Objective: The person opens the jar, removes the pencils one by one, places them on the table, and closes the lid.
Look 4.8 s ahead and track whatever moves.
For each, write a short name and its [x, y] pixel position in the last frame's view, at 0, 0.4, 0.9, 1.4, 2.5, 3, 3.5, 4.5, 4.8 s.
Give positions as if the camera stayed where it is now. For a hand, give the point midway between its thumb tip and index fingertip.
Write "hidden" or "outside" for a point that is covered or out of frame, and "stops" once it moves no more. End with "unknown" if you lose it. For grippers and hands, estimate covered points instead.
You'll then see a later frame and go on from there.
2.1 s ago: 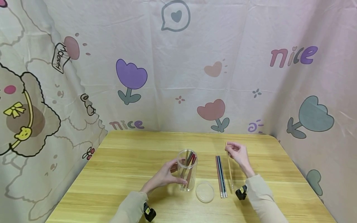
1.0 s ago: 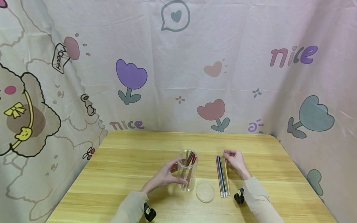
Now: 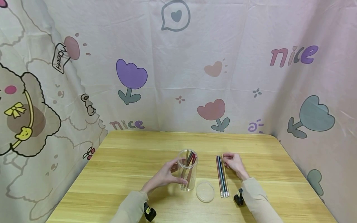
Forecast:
right hand: [220, 159] [220, 160] [220, 160] [221, 154] [208, 144] [197, 146] [190, 149] [186, 152] [186, 153]

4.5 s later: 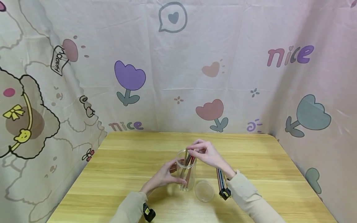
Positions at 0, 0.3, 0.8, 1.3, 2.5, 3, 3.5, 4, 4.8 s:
yellow pencil: [184, 168] [184, 168] [185, 168] [185, 168] [188, 163] [192, 158] [197, 152] [200, 150] [207, 146]
right hand: [184, 152] [184, 153] [184, 155] [183, 157] [188, 151] [198, 144] [205, 139] [209, 138] [221, 133]

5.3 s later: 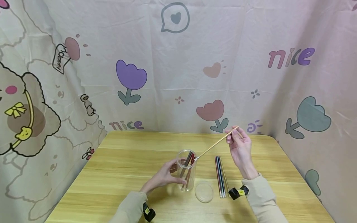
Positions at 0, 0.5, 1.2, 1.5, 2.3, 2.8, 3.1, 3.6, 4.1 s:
yellow pencil: [216, 143] [224, 149] [229, 158] [230, 160] [232, 168] [230, 172] [229, 173] stops
right hand: [231, 129] [232, 129] [228, 136] [227, 139] [226, 148] [224, 152] [223, 154] [222, 156] [221, 158]

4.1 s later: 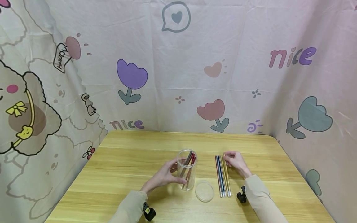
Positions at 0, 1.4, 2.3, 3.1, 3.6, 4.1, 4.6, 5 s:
right hand: [221, 158] [222, 161] [222, 156] [216, 147] [208, 144] [200, 145] [192, 151] [190, 153]

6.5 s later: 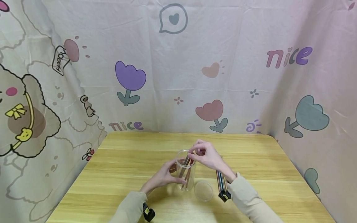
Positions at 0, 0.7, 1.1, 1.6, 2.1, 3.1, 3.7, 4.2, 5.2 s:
green pencil: [185, 168] [187, 161] [190, 155] [198, 146] [207, 140] [221, 139] [224, 150] [227, 155] [228, 167]
right hand: [185, 157] [193, 147] [198, 143] [210, 135] [222, 130] [231, 123] [223, 129] [222, 136] [221, 147]

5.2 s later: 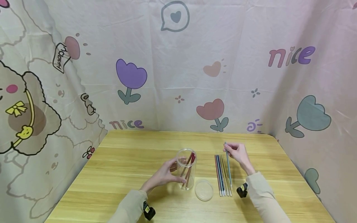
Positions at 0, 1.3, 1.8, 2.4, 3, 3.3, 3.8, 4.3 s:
green pencil: [228, 166] [229, 172] stops
right hand: [222, 146] [222, 154] stops

